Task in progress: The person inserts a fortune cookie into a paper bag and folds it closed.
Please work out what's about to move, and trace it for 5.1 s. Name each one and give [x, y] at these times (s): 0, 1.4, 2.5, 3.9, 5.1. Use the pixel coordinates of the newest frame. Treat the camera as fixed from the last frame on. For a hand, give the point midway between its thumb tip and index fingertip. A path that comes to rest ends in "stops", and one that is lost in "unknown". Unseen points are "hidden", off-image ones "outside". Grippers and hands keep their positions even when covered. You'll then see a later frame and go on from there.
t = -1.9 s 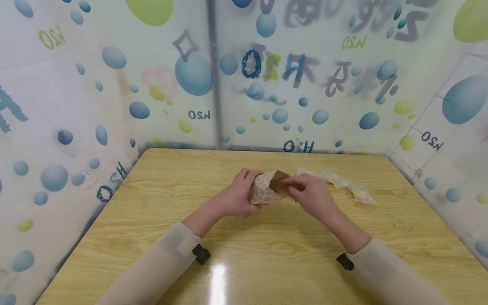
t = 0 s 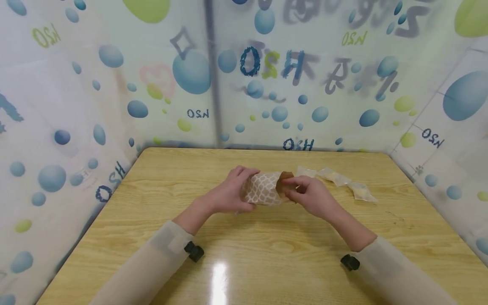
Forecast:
wrapped fortune cookie: [361, 192] [363, 193] [331, 184] [288, 186] [283, 186]
right hand: [281, 188] [358, 190] [331, 179] [288, 184] [287, 185]

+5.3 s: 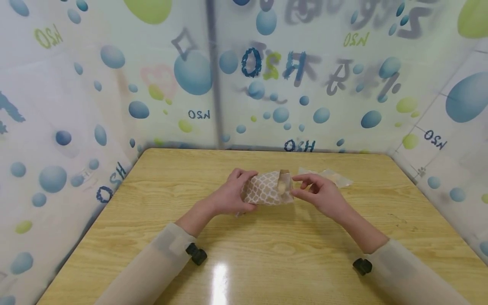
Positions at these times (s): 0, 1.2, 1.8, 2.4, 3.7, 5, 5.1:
wrapped fortune cookie: [338, 179] [338, 179] [338, 179] hidden [336, 184] [296, 190] [295, 189]
right hand: [289, 187] [283, 186] [282, 185] [303, 179] [329, 183] [293, 185] [291, 185]

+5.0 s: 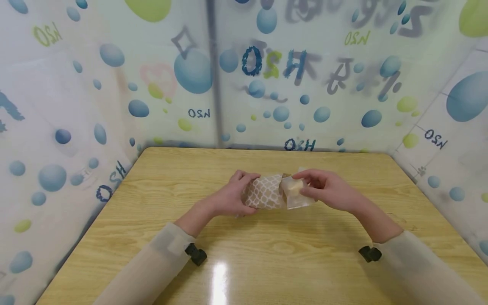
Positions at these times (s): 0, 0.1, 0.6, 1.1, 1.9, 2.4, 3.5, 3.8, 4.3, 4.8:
wrapped fortune cookie: [297, 190] [296, 189] [290, 185] [285, 184] [282, 184] hidden hidden hidden hidden hidden
right hand: [293, 184] [292, 184] [287, 181] [289, 177] [284, 182] [277, 185] [301, 167] [308, 167] [304, 171] [300, 179]

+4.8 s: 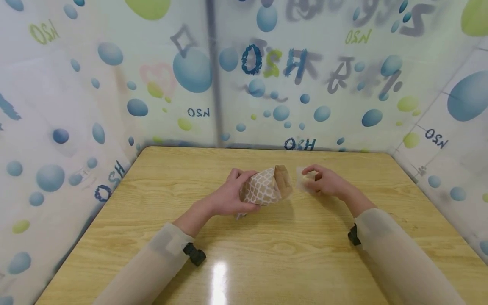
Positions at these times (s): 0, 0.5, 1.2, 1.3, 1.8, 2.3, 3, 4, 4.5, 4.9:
wrapped fortune cookie: [309, 180] [312, 184] [316, 181] [316, 181] [307, 179] [292, 186] [287, 186] [283, 184] stops
right hand: [300, 179] [301, 185] [309, 181] [310, 179] [306, 175] [290, 183] [284, 182] [285, 180] [286, 178] [282, 181]

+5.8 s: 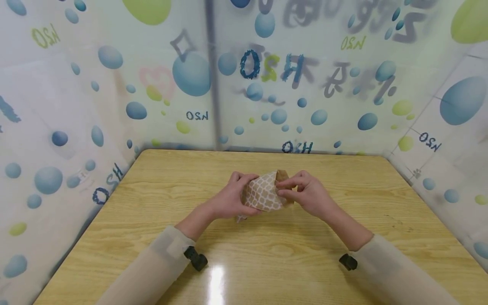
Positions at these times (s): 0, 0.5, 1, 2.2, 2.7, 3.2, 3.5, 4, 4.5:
brown patterned paper bag: [265, 192] [265, 194] [267, 192] [273, 194] [274, 197] [272, 201] stops
left hand: [256, 195] [257, 195] [259, 194] [265, 177] [265, 180] [264, 182] [262, 181] stops
right hand: [275, 190] [274, 192] [277, 188] [275, 181] [276, 180] [276, 183] stops

